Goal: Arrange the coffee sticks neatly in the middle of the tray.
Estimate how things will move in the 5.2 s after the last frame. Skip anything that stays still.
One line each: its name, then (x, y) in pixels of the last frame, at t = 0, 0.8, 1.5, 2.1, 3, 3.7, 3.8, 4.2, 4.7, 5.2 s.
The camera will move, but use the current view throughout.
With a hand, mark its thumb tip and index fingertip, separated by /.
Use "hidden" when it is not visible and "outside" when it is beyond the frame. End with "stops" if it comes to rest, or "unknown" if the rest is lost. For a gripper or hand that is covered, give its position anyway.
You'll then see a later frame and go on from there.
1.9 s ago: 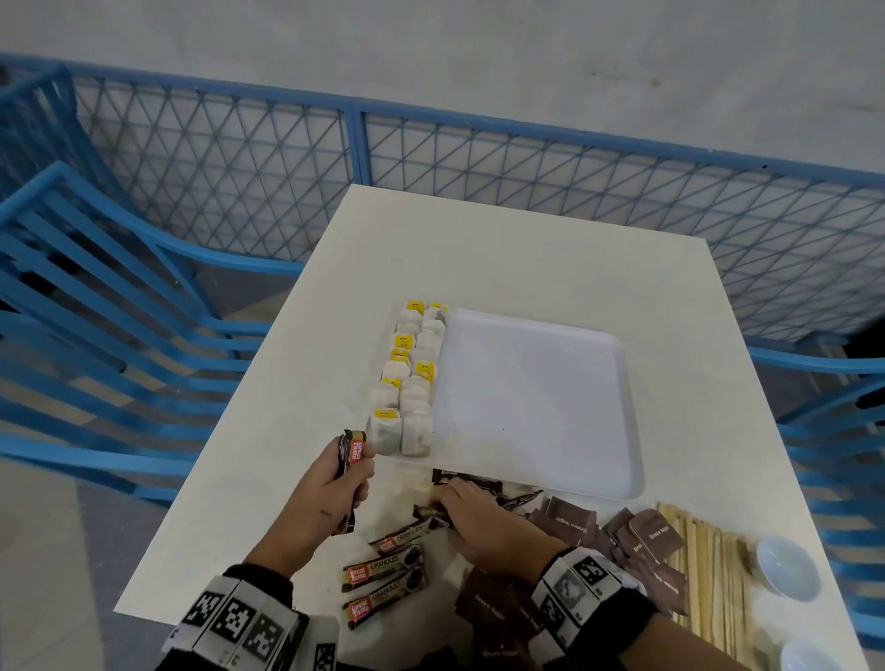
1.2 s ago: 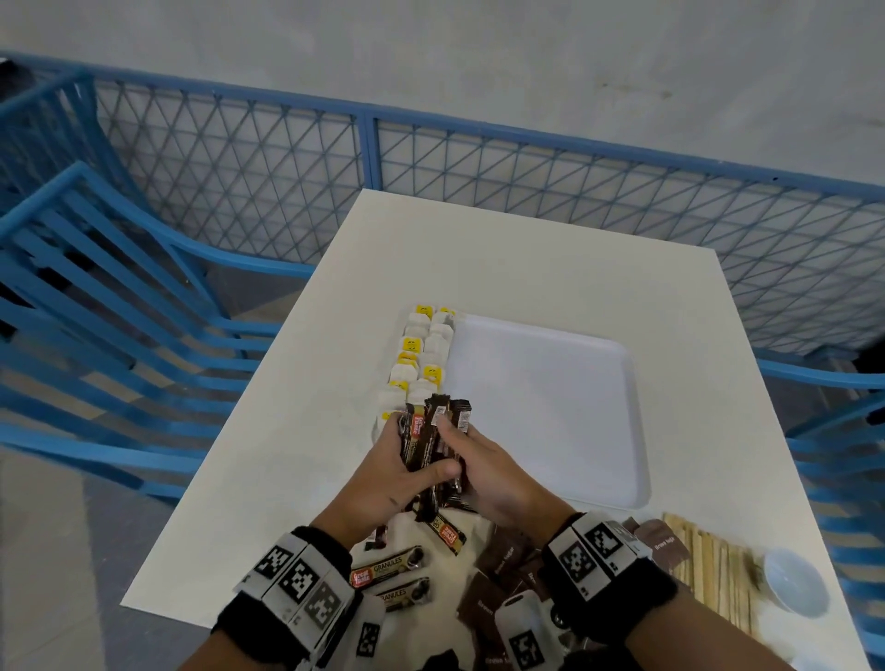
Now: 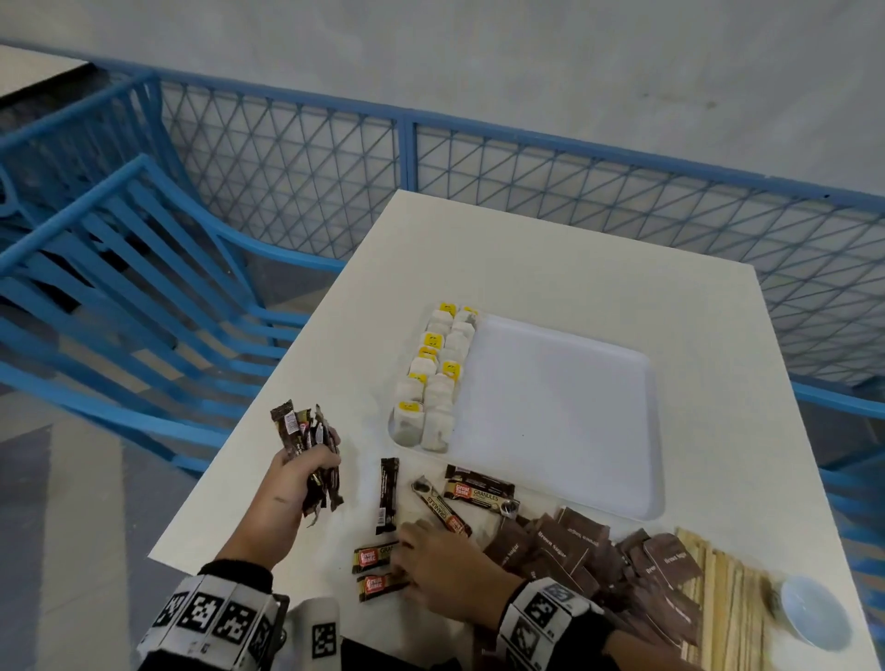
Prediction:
bunch of dark coffee sticks: (308, 454) (405, 416) (379, 358) (367, 346) (403, 346) (408, 345) (408, 347) (407, 343) (396, 337) (383, 338)
black and gold coffee stick: (383, 555) (484, 436) (480, 368) (510, 323) stops
black and gold coffee stick: hidden hidden hidden hidden (431, 348) (473, 353) (473, 353) (473, 350) (502, 336) (503, 337)
left hand: (336, 456)/(340, 437) (451, 423)/(443, 421) (419, 359)/(415, 358) (405, 338)/(391, 346) (430, 340)/(431, 335) (440, 335)/(440, 335) (439, 344)/(438, 337) (439, 347)/(436, 339) (424, 332)/(422, 326) (413, 333)/(411, 322)
right hand: (407, 576)/(402, 555) (474, 449)/(482, 434) (512, 377)/(505, 365) (529, 332)/(537, 329) (514, 325)/(516, 328) (490, 366)/(492, 359) (481, 370)/(489, 355) (499, 358)/(492, 358) (528, 346)/(526, 340) (527, 339)/(531, 343)

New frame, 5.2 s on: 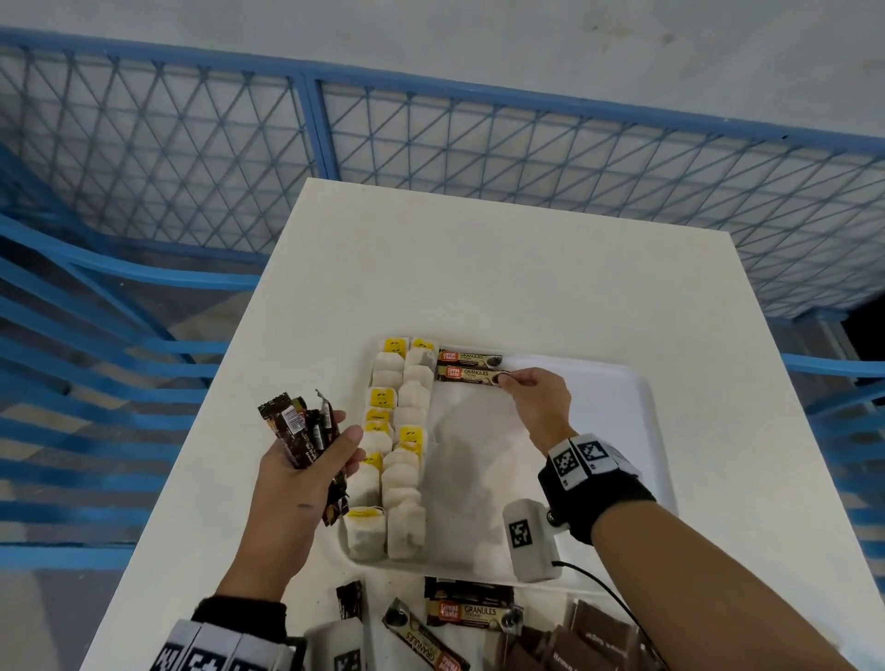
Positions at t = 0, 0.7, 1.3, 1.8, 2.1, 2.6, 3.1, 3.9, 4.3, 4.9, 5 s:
bunch of dark coffee sticks: (307, 445) (343, 445) (370, 473) (376, 491) (371, 500) (346, 488) (351, 480) (342, 481) stops
black and gold coffee stick: hidden hidden (430, 472) (418, 460) (439, 484) (437, 493) (440, 481) (465, 393) stops
left hand: (351, 428)/(345, 409) (391, 441)/(380, 423) (422, 473)/(409, 462) (437, 488)/(425, 478) (421, 517)/(417, 501) (402, 489)/(390, 474) (399, 477)/(393, 476) (382, 470)/(384, 467) (390, 469)/(386, 474) (384, 467)/(388, 458) (384, 464)/(389, 455)
right hand: (500, 374)/(505, 378) (480, 372)/(483, 380) (449, 440)/(436, 440) (448, 508)/(421, 450) (472, 448)/(471, 411) (465, 480)/(459, 472) (481, 473)/(473, 454) (491, 392)/(512, 389) (494, 388)/(513, 385) (485, 424)/(465, 397) (482, 416)/(464, 391)

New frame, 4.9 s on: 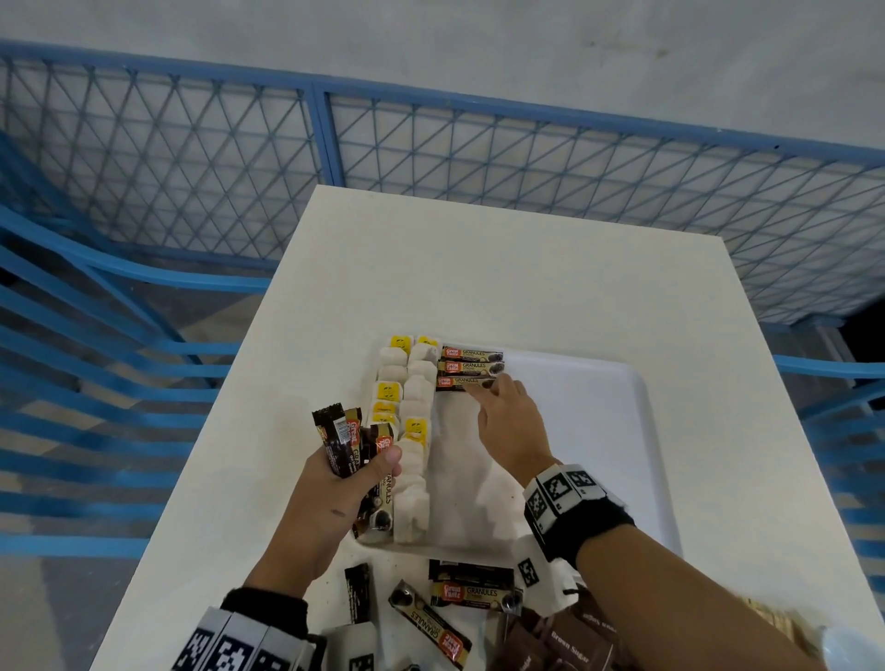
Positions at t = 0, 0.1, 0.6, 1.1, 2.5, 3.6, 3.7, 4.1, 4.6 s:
bunch of dark coffee sticks: (355, 457) (355, 457) (350, 448) (366, 467) (344, 464) (348, 451) (343, 453) (348, 464) (381, 487)
black and gold coffee stick: hidden hidden (389, 462) (424, 474) (469, 400) stops
black and gold coffee stick: hidden hidden hidden hidden hidden (407, 489) (410, 486) (417, 502) (456, 482)
left hand: (393, 448)/(395, 443) (392, 445)/(397, 440) (397, 438)/(404, 430) (431, 483)/(401, 462) (371, 451)/(380, 436) (384, 446)/(394, 434) (385, 447)/(391, 436) (391, 464)/(396, 465) (429, 506)/(425, 494)
right hand: (486, 417)/(468, 391) (483, 409)/(467, 386) (394, 494)/(408, 494) (447, 479)/(439, 470) (500, 399)/(501, 398) (435, 483)/(422, 486) (423, 516)/(420, 499) (430, 534)/(436, 530) (465, 480)/(484, 464)

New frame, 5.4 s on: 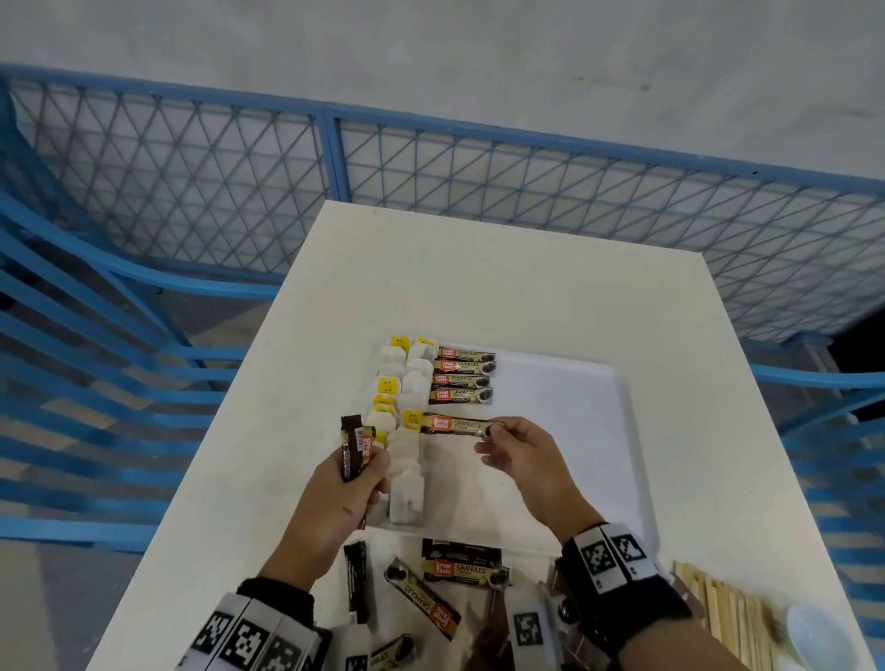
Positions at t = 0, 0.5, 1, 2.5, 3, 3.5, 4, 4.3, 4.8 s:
black and gold coffee stick: (458, 426) (458, 408) stops
black and gold coffee stick: hidden hidden (374, 452) (433, 464) (470, 449) (457, 425) stops
black and gold coffee stick: hidden hidden hidden (354, 440) (368, 455) (364, 447) (383, 450) (392, 473) (455, 464)
left hand: (385, 450)/(391, 463) (377, 439)/(384, 460) (385, 436)/(403, 450) (394, 457)/(403, 451) (395, 459)/(398, 468) (364, 464)/(358, 465) (375, 463)/(384, 446) (396, 484)/(407, 460) (386, 497)/(379, 491)
right hand: (491, 429)/(485, 428) (490, 404)/(490, 407) (484, 403)/(495, 404) (469, 462)/(459, 451) (466, 455)/(452, 446) (472, 424)/(468, 420) (450, 413)/(449, 411) (425, 450)/(422, 456) (450, 461)/(441, 449)

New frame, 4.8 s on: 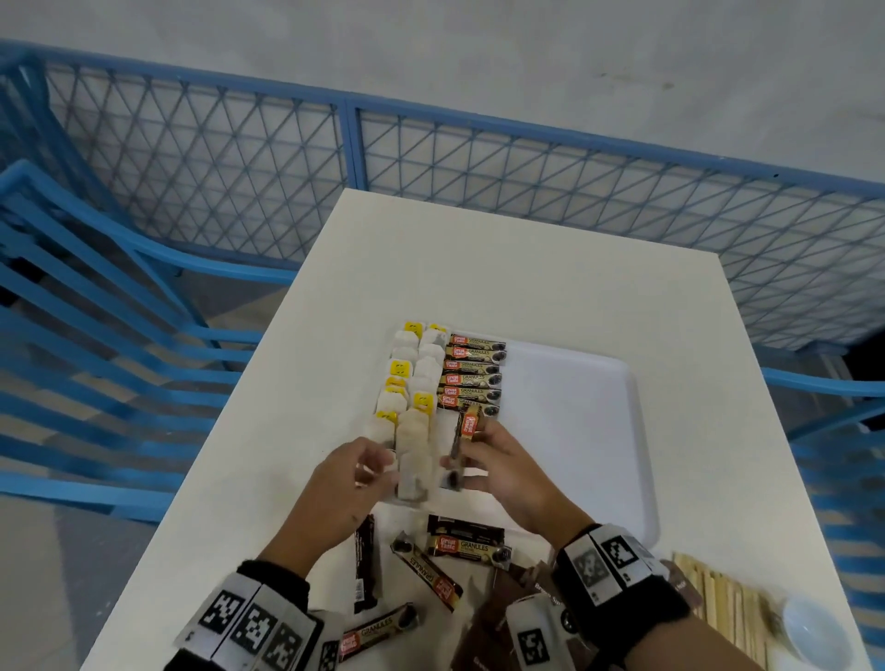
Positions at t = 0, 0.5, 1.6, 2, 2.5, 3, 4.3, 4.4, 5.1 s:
black and gold coffee stick: (463, 444) (475, 422) (468, 417) stops
black and gold coffee stick: (427, 571) (427, 571) (427, 571) (427, 571) (427, 571) (459, 507) (458, 499) (452, 488) (466, 429)
black and gold coffee stick: (469, 549) (469, 549) (454, 551) (453, 546) (455, 547) (486, 518) (417, 540) (410, 538) (398, 525)
black and gold coffee stick: (466, 530) (466, 530) (450, 529) (450, 535) (455, 536) (495, 515) hidden hidden hidden
black and gold coffee stick: (365, 563) (353, 564) (372, 595) (383, 577) (383, 557) (382, 534) (387, 488) (383, 484) (361, 486)
black and gold coffee stick: (378, 631) (378, 631) (380, 630) (389, 590) (386, 557) (383, 523) hidden hidden hidden
left hand: (396, 471)/(390, 465) (373, 539)/(351, 525) (390, 655)/(384, 586) (399, 603)/(384, 589) (425, 580)/(433, 552) (399, 520)/(393, 531) (416, 490)/(420, 502) (411, 488)/(417, 495) (393, 485)/(392, 493)
right hand: (458, 441)/(451, 428) (476, 421)/(477, 413) (448, 565)/(451, 525) (462, 546)/(458, 533) (465, 546)/(462, 520) (463, 508)/(470, 518) (455, 518)/(454, 478) (468, 501)/(464, 482) (494, 433)/(493, 432)

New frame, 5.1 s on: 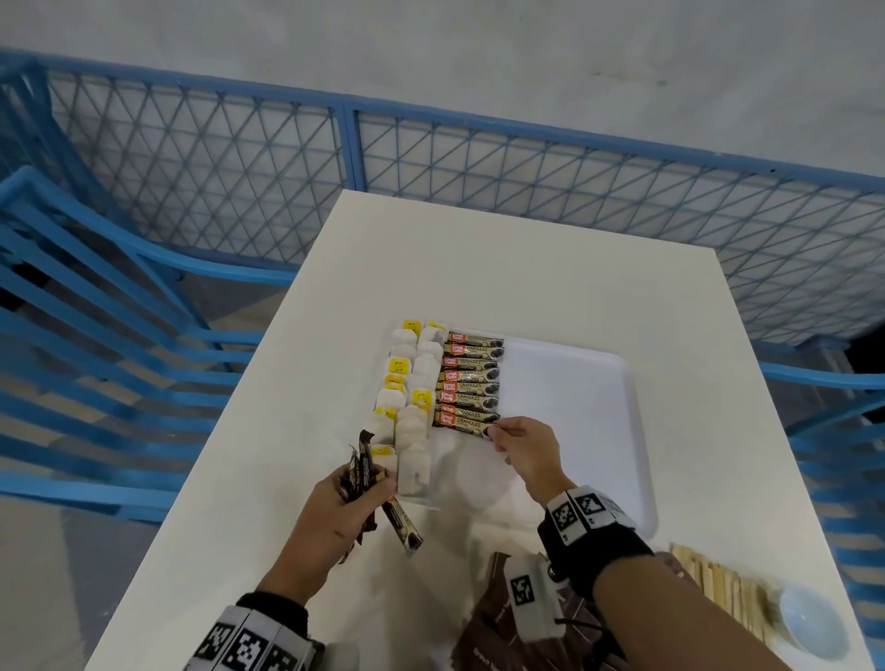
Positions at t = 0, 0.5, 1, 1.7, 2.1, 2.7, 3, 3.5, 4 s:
black and gold coffee stick: (397, 517) (406, 505) (411, 475) (465, 445) stops
black and gold coffee stick: hidden hidden hidden hidden hidden (395, 464) (421, 463) (456, 462) (463, 461)
black and gold coffee stick: (359, 479) (361, 470) (357, 463) (359, 472) (367, 471) (370, 477) (364, 488) (366, 500) (370, 500)
left hand: (392, 479)/(391, 487) (396, 470)/(394, 474) (390, 454)/(394, 455) (387, 467)/(383, 460) (396, 469)/(384, 465) (420, 466)/(407, 461) (404, 457)/(402, 481) (397, 473)/(391, 481) (380, 479)/(383, 476)
right hand: (492, 428)/(492, 428) (489, 422)/(507, 413) (422, 492)/(420, 483) (492, 448)/(496, 442) (491, 439)/(497, 434) (418, 473)/(409, 489) (436, 493)/(448, 474) (487, 467)/(481, 458) (491, 457)/(497, 454)

